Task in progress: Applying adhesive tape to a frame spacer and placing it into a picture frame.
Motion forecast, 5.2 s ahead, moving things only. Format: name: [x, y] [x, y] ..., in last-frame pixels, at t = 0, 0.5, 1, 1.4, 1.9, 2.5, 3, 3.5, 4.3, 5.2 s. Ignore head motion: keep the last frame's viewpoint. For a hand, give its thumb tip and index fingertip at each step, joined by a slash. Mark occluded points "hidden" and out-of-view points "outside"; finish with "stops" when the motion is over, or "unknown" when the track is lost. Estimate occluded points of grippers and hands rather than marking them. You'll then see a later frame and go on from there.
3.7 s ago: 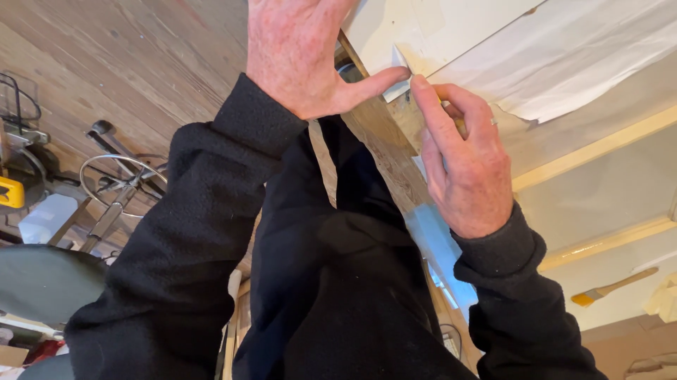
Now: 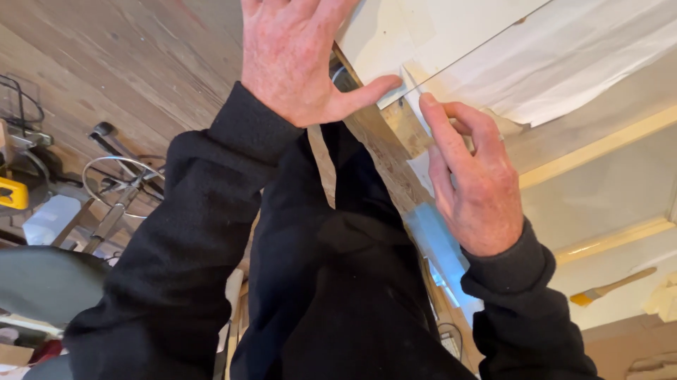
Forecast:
yellow and black utility knife: [453, 126] [445, 112] [443, 108] [444, 112] [451, 127] [449, 112] [444, 109] [443, 106] [454, 125] [442, 107]
right hand: [438, 152]/[424, 101] [428, 137]/[414, 88] [427, 137]/[413, 86] [429, 138]/[414, 89] [432, 153]/[422, 102] [432, 137]/[419, 88] [427, 135]/[415, 87] [429, 136]/[414, 85] [436, 150]/[425, 99] [426, 134]/[412, 86]

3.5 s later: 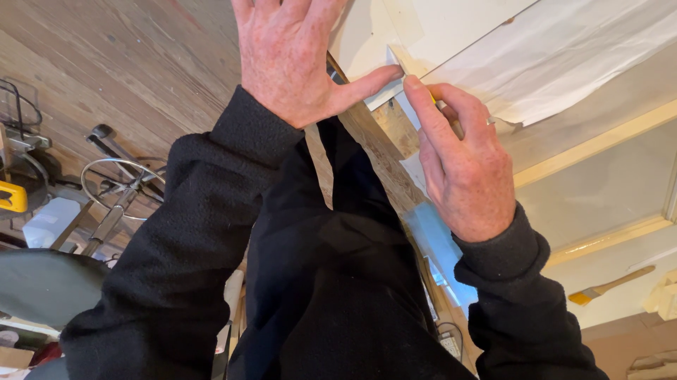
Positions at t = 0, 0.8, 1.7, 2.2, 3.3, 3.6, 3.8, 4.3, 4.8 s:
yellow and black utility knife: [439, 104] [450, 123] [438, 106] [442, 107] [398, 192] [382, 187] [378, 199] [383, 183] [382, 179]
left hand: [395, 61]/outside [396, 64]/outside [394, 62]/outside [388, 67]/outside [362, 90]/[389, 11] [373, 108]/[405, 79] [381, 140]/[404, 131] [355, 142]/[404, 131] [356, 145]/[415, 133]
right hand: [425, 134]/[410, 83] [433, 148]/[421, 98] [422, 133]/[408, 84] [427, 135]/[412, 82] [392, 201]/[393, 169] [376, 191]/[397, 165] [391, 185]/[386, 171] [407, 156]/[391, 155] [406, 152]/[392, 156]

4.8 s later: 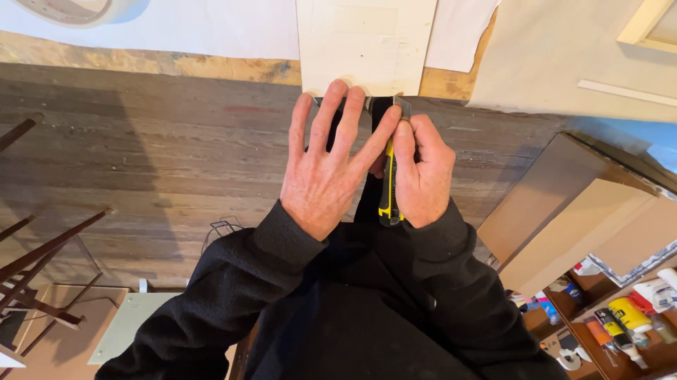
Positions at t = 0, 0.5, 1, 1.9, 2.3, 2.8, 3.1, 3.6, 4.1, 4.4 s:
yellow and black utility knife: [391, 165] [391, 162] [394, 161] [393, 158] [392, 157] [400, 148] [397, 150] [401, 167] [509, 173] [504, 162]
small piece of white adhesive tape: hidden hidden hidden hidden hidden [374, 99] [367, 101] [387, 112] [534, 115] [518, 105]
left hand: [365, 146]/[395, 105] [363, 144]/[391, 102] [366, 141]/[383, 99] [361, 143]/[378, 107] [365, 138]/[377, 104] [351, 139]/[373, 101] [351, 142]/[367, 103] [357, 144]/[363, 107] [473, 155]/[505, 126] [505, 140]/[526, 113]
right hand: [397, 128]/[389, 138] [395, 125]/[388, 136] [397, 124]/[392, 139] [390, 136]/[387, 146] [395, 129]/[388, 138] [382, 133]/[380, 132] [378, 135]/[378, 138] [407, 140]/[385, 149] [537, 143]/[543, 139] [525, 135]/[532, 132]

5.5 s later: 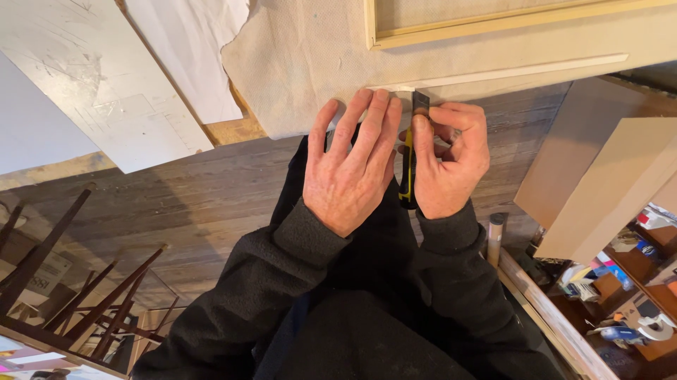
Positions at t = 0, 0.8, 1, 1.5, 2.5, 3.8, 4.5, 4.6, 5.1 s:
yellow and black utility knife: [410, 152] [408, 152] [408, 153] [424, 158] [229, 252] [224, 241] [208, 246] [207, 246] [207, 253]
left hand: [387, 140]/[394, 97] [383, 139]/[391, 88] [380, 135]/[389, 86] [371, 128]/[393, 90] [195, 241]/[187, 223] [197, 229]/[168, 198] [185, 243]/[150, 210] [188, 243]/[152, 210] [195, 255]/[153, 221]
right hand: [416, 120]/[433, 115] [414, 120]/[428, 116] [413, 122]/[427, 116] [427, 127]/[445, 123] [214, 215]/[218, 200] [212, 211]/[209, 198] [198, 221]/[188, 213] [198, 222]/[188, 216] [195, 226]/[188, 220]

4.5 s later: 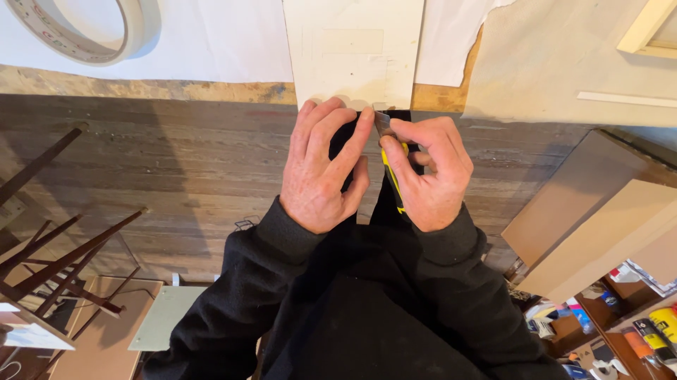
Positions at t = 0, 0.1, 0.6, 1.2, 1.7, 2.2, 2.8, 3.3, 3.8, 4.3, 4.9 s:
yellow and black utility knife: [392, 167] [392, 166] [394, 172] [576, 236] [638, 223] [637, 216] [638, 215] [631, 215] [644, 221] [567, 241] [399, 198]
small piece of white adhesive tape: [369, 106] [369, 107] [362, 115] [594, 179] [647, 166] [646, 162] [638, 158] [635, 159] hidden hidden hidden
left hand: [361, 160]/[370, 111] [362, 162]/[369, 113] [367, 174]/[366, 124] [510, 219]/[539, 193] [572, 198]/[622, 169] [572, 193]/[635, 164] [572, 200]/[646, 161] [574, 189]/[647, 158] [579, 170]/[644, 158] [572, 235]/[606, 214] [374, 173]/[384, 149]
right hand: [384, 141]/[395, 128] [385, 143]/[394, 130] [386, 145]/[397, 132] [596, 207]/[610, 201] [655, 190]/[667, 181] [649, 188]/[666, 177] [649, 186]/[666, 175] [646, 184]/[658, 177] [664, 191]/outside [570, 216]/[591, 206] [404, 163]/[410, 147]

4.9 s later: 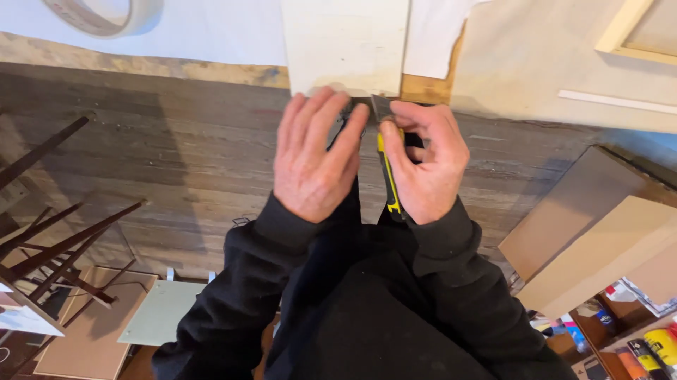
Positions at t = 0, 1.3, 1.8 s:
yellow and black utility knife: [387, 158] [374, 142] [374, 141]
left hand: [362, 131]/[371, 102] [340, 139]/[356, 82] [338, 138]/[347, 77]
right hand: [392, 121]/[399, 103] [369, 110]/[376, 88] [371, 109]/[376, 86]

